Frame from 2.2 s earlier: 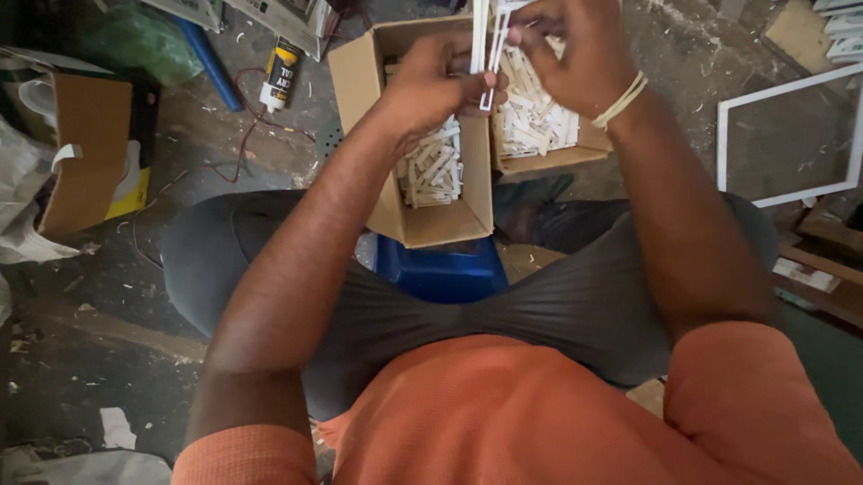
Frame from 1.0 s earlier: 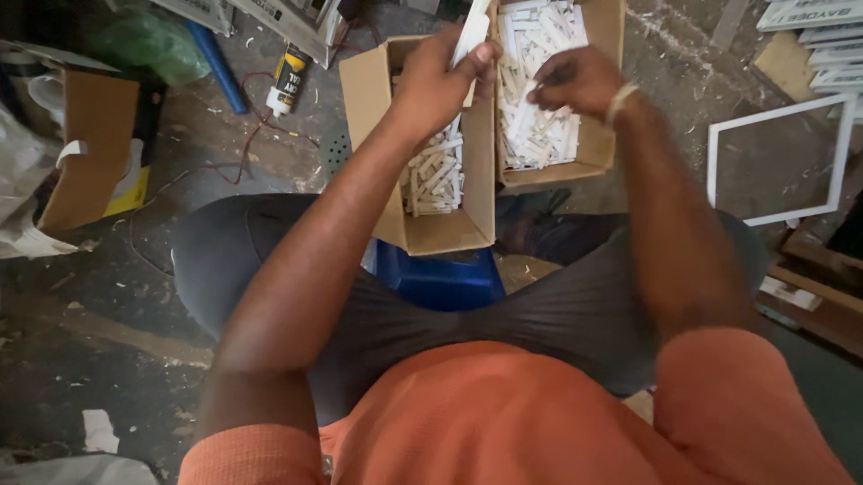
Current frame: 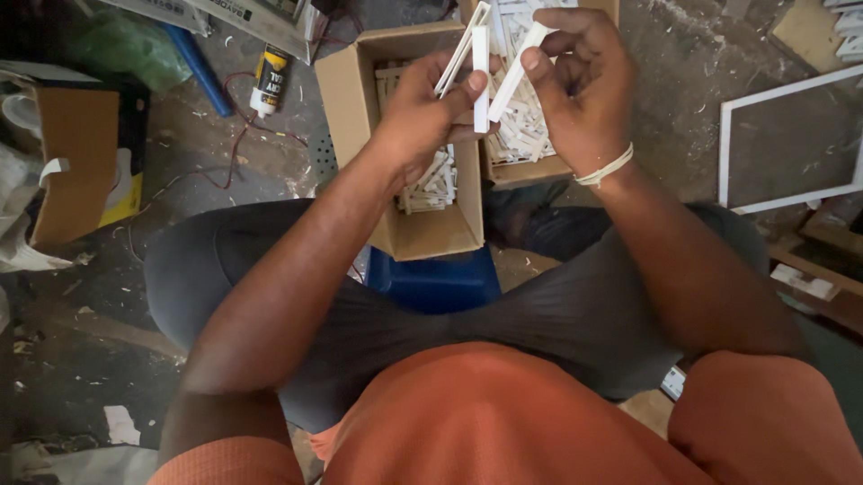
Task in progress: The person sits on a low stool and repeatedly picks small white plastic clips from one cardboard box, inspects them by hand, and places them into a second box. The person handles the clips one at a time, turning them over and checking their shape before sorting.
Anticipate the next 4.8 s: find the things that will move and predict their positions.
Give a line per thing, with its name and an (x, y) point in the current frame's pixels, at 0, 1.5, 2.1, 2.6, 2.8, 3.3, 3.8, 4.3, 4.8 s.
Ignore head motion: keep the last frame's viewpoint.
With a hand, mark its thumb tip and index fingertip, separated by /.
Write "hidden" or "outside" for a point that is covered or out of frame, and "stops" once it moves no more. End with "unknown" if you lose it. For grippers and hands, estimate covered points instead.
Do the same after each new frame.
white plastic clip: (461, 51) (491, 87) (463, 55) (478, 59) (478, 55) (483, 64) (457, 40) (487, 42) (448, 20)
white plastic clip: (480, 78) (492, 122) hidden hidden hidden hidden hidden hidden hidden
off-white plastic clip: (518, 71) (518, 71) (503, 95) (529, 62) (532, 51) (539, 54) (547, 68) hidden hidden
off-white plastic clip: hidden hidden hidden hidden hidden hidden hidden (538, 94) (521, 43)
left hand: (484, 76)/(492, 66) (506, 95)/(522, 85) (476, 67)/(482, 73) (487, 75)/(478, 82) (501, 88)/(488, 82) (499, 88)/(488, 79) (473, 73)/(467, 34) (511, 99)/(489, 52) (493, 64)/(464, 41)
right hand: (528, 53)/(546, 25) (508, 96)/(533, 77) (504, 112)/(524, 72) (531, 73)/(541, 46) (539, 65)/(544, 37) (578, 43)/(554, 44) (596, 28)/(562, 44) (571, 81)/(584, 16) (539, 45)/(545, 11)

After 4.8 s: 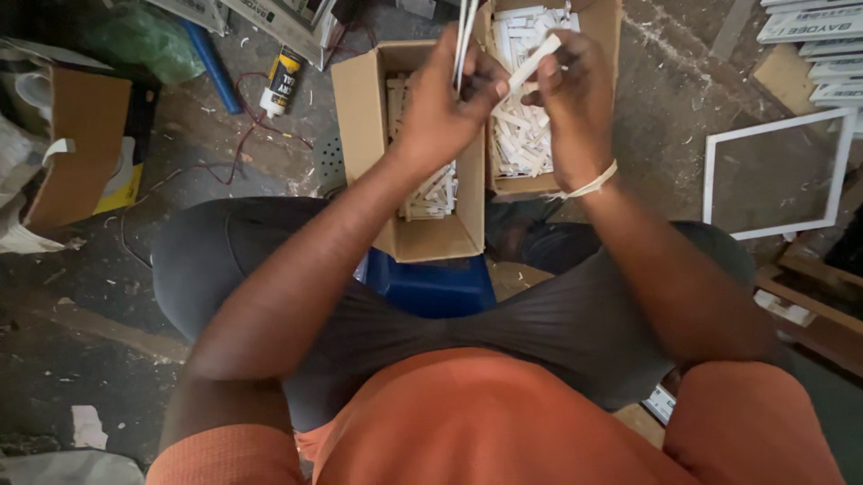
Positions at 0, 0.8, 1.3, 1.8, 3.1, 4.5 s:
white plastic clip: (465, 38) (490, 48) (525, 70) (524, 101) (521, 101) hidden
off-white plastic clip: (531, 65) (528, 86) (539, 67) (540, 85) (537, 81) hidden
left hand: (504, 81)/(479, 58) (495, 80)/(504, 64) (504, 98)/(522, 59) (515, 142)/(535, 56) (517, 136)/(527, 56) (501, 158)/(522, 142)
right hand: (548, 67)/(554, 37) (520, 97)/(561, 55) (525, 88)/(571, 52) (529, 103)/(570, 80) (541, 100)/(553, 99) (489, 111)/(516, 124)

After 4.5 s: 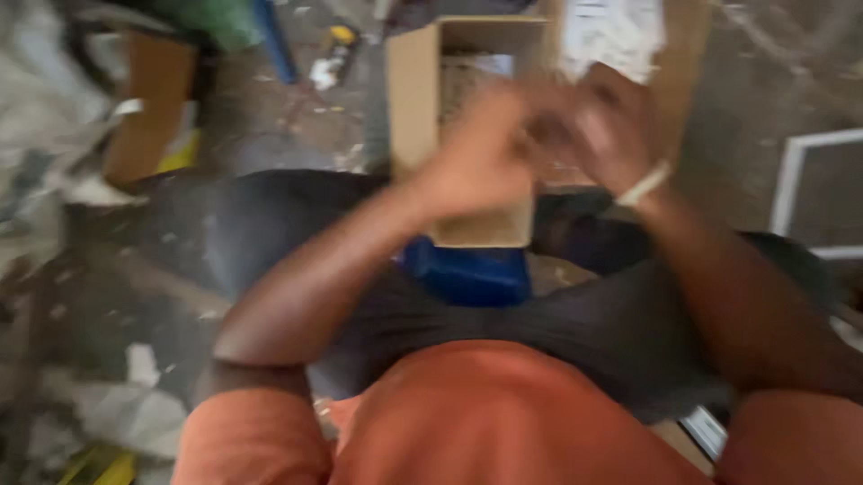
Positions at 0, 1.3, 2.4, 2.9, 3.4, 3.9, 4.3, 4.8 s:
white plastic clip: hidden hidden (564, 65) (485, 33) (523, 52) (528, 69) (547, 108) (540, 113)
white plastic clip: hidden hidden (583, 41) (528, 35) (557, 55) (566, 50) (578, 72) (584, 80)
off-white pegged plastic clip: hidden hidden (618, 79) (568, 89) (631, 60) (590, 57) (588, 67) (599, 67)
left hand: (567, 145)/(593, 130) (595, 476)/(616, 445) (597, 84)/(591, 54) (512, 14)/(527, 23) (555, 58)/(572, 53) (558, 75)/(566, 46) (535, 112)/(580, 58) (540, 114)/(591, 54)

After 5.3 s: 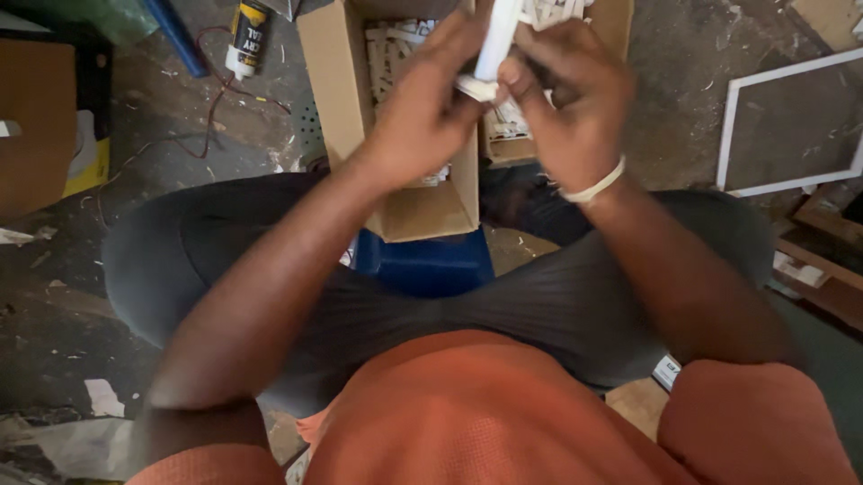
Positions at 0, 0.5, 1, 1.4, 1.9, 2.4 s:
white plastic clip: (476, 89) (491, 101) (494, 108) (451, 96) (448, 109) (451, 104)
white plastic clip: (496, 38) (538, 52) (537, 49) (512, 74) (513, 92) (512, 106)
off-white pegged plastic clip: (510, 30) (552, 51) (550, 42) (529, 47) (525, 72) (525, 81)
left hand: (491, 94)/(509, 11) (524, 109)/(533, 47) (517, 98)/(529, 33) (514, 66)/(515, 22) (508, 80)/(505, 65) (501, 69)/(479, 44)
right hand: (519, 63)/(527, 37) (596, 28)/(582, 32) (598, 9)/(578, 15) (541, 58)/(546, 25) (532, 80)/(549, 60) (536, 81)/(523, 48)

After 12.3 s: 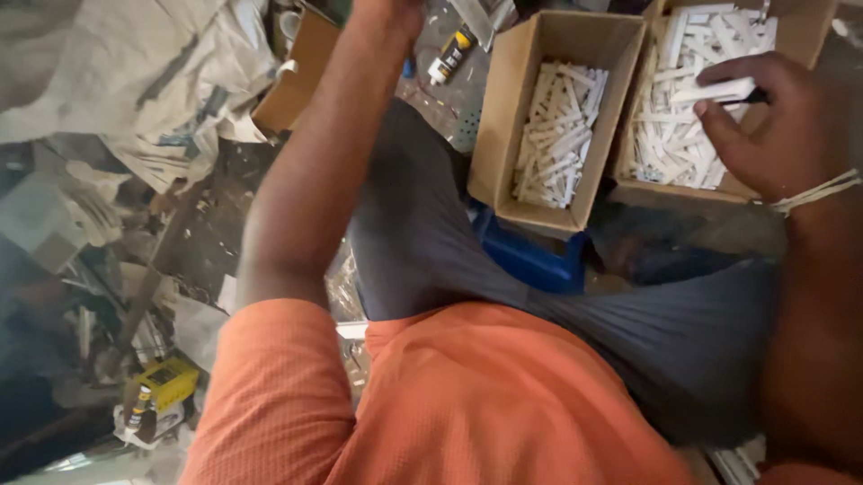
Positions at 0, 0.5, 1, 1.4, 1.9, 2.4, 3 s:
white plastic clip: hidden hidden outside outside (620, 71) (634, 79) hidden
white plastic clip: (715, 92) (723, 86) (724, 65) (764, 72) (731, 85) (712, 102) hidden
right hand: (702, 110)/(714, 85) (720, 103)/(733, 87) (719, 77)/(738, 64) (771, 85)/(784, 77) (742, 89)/(747, 84) (707, 124)/(734, 117) (714, 115)/(749, 95)

